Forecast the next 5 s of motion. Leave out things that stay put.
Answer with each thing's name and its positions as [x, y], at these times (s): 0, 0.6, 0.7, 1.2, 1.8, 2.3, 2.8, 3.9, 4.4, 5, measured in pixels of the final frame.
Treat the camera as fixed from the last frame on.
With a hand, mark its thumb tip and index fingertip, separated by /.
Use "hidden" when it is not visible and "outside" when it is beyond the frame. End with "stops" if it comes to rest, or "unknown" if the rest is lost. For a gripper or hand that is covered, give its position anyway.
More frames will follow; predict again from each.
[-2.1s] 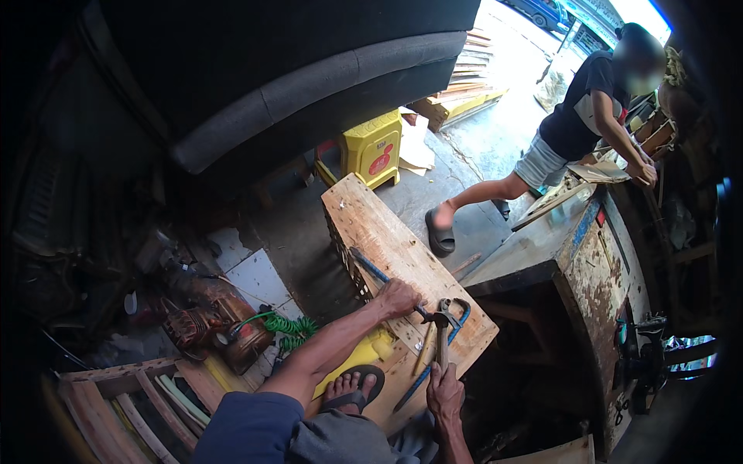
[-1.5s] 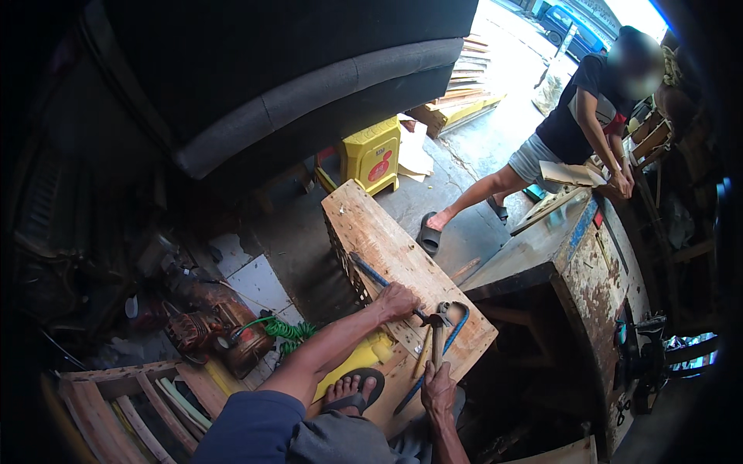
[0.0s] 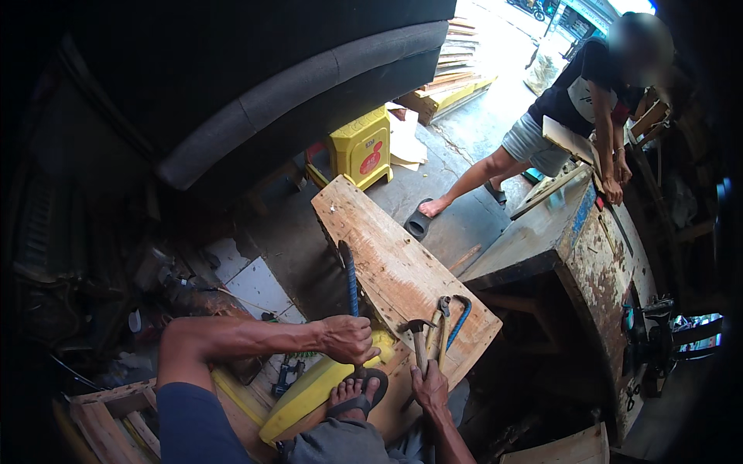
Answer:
long dark blue crowbar: [353, 307] [398, 373] [394, 378] [377, 385] [595, 309] [611, 270] [611, 270] [611, 270] [611, 270] hidden
claw hammer with wooden handle: [421, 355] [426, 362] [427, 364] [430, 370] [430, 370] [430, 370] [434, 351] [440, 360] [480, 388] hidden
small blue pry bar: [449, 341] [449, 341] [449, 341] [449, 341] [449, 341] [449, 341] [449, 341] [462, 332] hidden hidden
wooden chair frame with yellow foam seat: [392, 328] [392, 328] [392, 328] [392, 328] [392, 328] [392, 328] [392, 328] [392, 328] [368, 339] [382, 331]
left hand: [370, 352]/[362, 345] [370, 416]/[376, 411] [372, 421]/[377, 419] [397, 421]/[384, 413] [397, 388]/[413, 369] [363, 350]/[363, 336] [372, 336]/[372, 328] [328, 432]/[323, 423] [317, 454]/[304, 444] [243, 439]/[245, 435]
right hand: [413, 369]/[424, 367] [424, 321]/[424, 319] [417, 339]/[420, 333] [494, 312]/[486, 311] [594, 283]/[603, 281] [503, 327]/[514, 310] [428, 362]/[448, 354] [451, 354]/[457, 346] [479, 383]/[479, 373] [507, 307]/[507, 301]

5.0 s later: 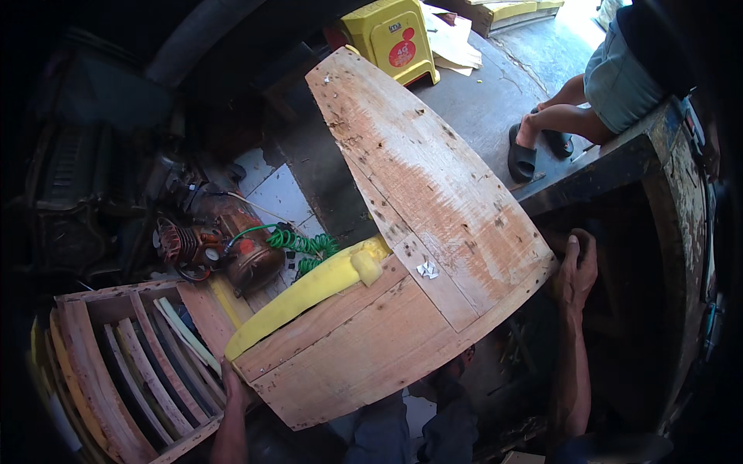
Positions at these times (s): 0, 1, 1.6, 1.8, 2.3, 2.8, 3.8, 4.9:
wooden chair frame with yellow foam seat: [397, 249] [411, 267] [405, 257] [385, 246] [360, 244] [400, 255] [393, 232] [382, 185]
left hand: [220, 357]/[230, 354] [227, 386]/[243, 376] [265, 429]/[275, 412] [279, 438]/[287, 424] [274, 431]/[281, 425] [328, 434]/[344, 424] [373, 356]/[379, 358] [382, 199]/[394, 200]
right hand: [570, 245]/[570, 237] [580, 268]/[568, 271] [583, 242]/[571, 232] [531, 179]/[519, 180] [446, 248]/[466, 229] [491, 299]/[487, 290] [478, 254]/[468, 260] [485, 310]/[488, 305]

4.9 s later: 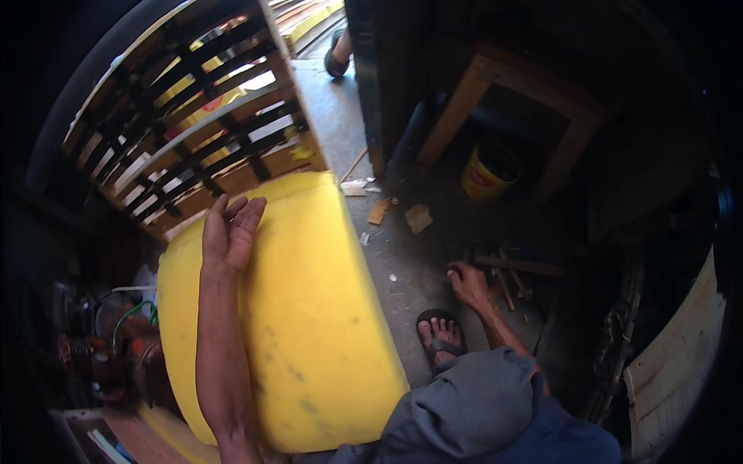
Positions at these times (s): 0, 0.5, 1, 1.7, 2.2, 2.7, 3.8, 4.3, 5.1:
pincers with yellowish handles: hidden [505, 287] [507, 289] [293, 217] [284, 213] [281, 192] [349, 164] [328, 190] [250, 222]
left hand: [226, 199]/[247, 201] [240, 180]/[262, 187] [244, 186]/[264, 181] [234, 187]/[268, 175] [233, 182]/[258, 177] [246, 178]/[263, 175] [225, 191]/[235, 186] [223, 175]/[220, 176] [219, 191]/[229, 190]
right hand: [454, 276]/[454, 270] [500, 289]/[517, 269] [504, 304]/[518, 299] [306, 207]/[307, 209] [294, 202]/[305, 210] [286, 190]/[306, 195] [381, 173]/[382, 161] [384, 211]/[370, 198] [264, 228]/[283, 233]

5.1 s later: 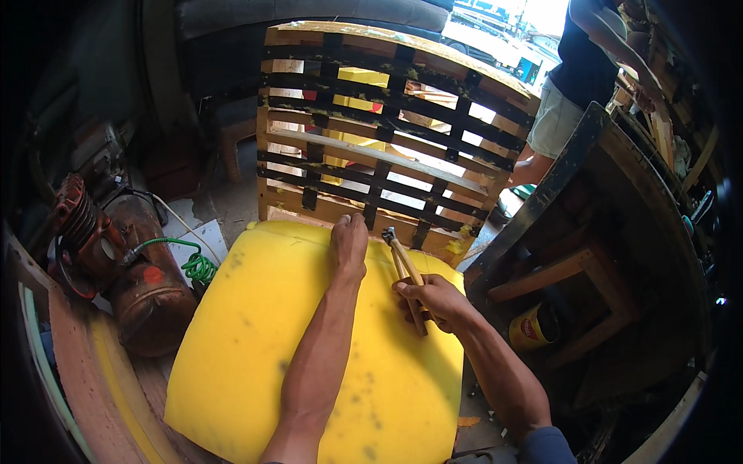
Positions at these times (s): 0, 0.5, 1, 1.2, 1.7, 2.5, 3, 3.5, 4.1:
pincers with yellowish handles: [407, 275] [406, 266] [391, 264] [393, 262] [396, 254] [429, 241] [418, 268] [369, 257] [350, 251]
left hand: [359, 218]/[361, 223] [351, 211]/[354, 218] [340, 202]/[346, 210] [357, 213]/[361, 223] [389, 214]/[394, 230] [348, 215]/[358, 219] [307, 196]/[299, 189] [316, 208]/[316, 206] [310, 199]/[313, 203]
right hand: [398, 283]/[401, 295] [396, 262]/[398, 273] [380, 256]/[391, 273] [374, 260]/[397, 282] [409, 270]/[419, 253] [441, 255]/[449, 240] [444, 302]/[440, 290] [385, 290]/[383, 282] [344, 257]/[351, 262]

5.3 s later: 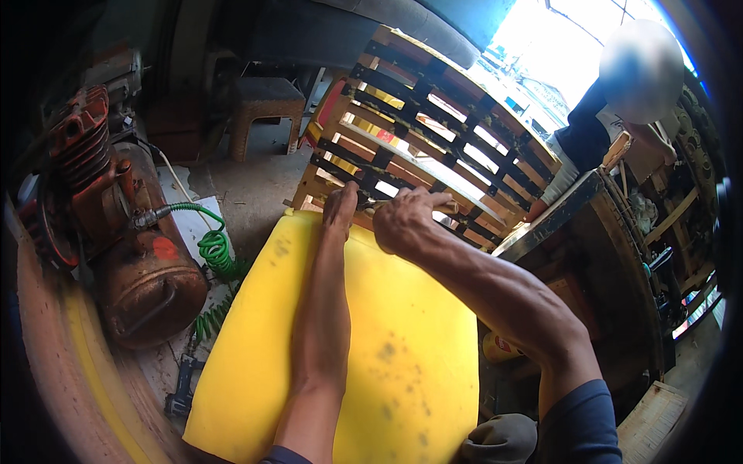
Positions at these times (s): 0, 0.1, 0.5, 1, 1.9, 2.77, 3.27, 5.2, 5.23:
pincers with yellowish handles: [402, 208] [398, 204] [397, 216] [394, 222] [389, 227] [389, 249] [379, 244] [291, 210] [294, 213]
right hand: [391, 234]/[400, 218] [395, 233]/[400, 214] [398, 235]/[404, 219] [397, 235]/[396, 216] [412, 239]/[414, 229] [396, 244]/[381, 258] [375, 236]/[371, 251] [285, 188]/[272, 191] [288, 191]/[275, 195]

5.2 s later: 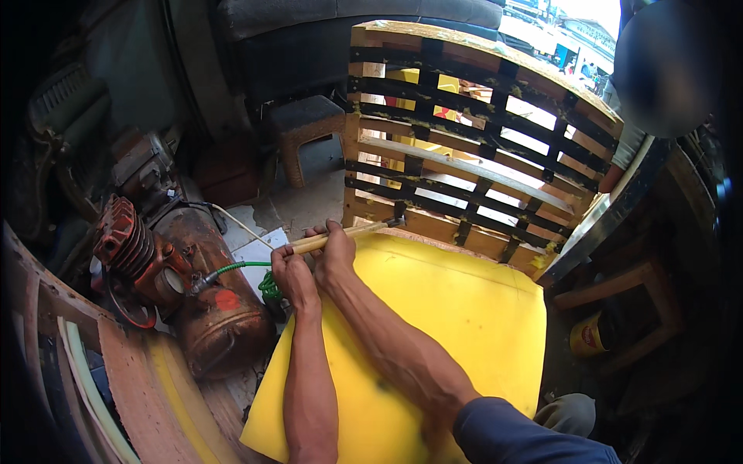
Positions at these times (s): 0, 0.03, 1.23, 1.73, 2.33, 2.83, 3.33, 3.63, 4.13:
pincers with yellowish handles: [340, 234] [343, 238] [419, 232] [443, 233] [423, 260] [426, 250] [428, 253] [421, 251] [407, 251]
left hand: [295, 252]/[295, 244] [296, 252]/[296, 242] [361, 229]/[367, 223] [367, 237]/[374, 236] [310, 221]/[318, 220] [345, 218]/[350, 220] [355, 221]/[357, 220] [405, 271]/[406, 227] [409, 265]/[405, 229]
right hand: [331, 213]/[319, 219] [333, 217]/[323, 222] [409, 257]/[426, 238] [452, 235]/[459, 229] [408, 267]/[413, 276] [412, 256]/[429, 245] [411, 254]/[434, 234] [405, 261]/[429, 230] [396, 296]/[384, 276]

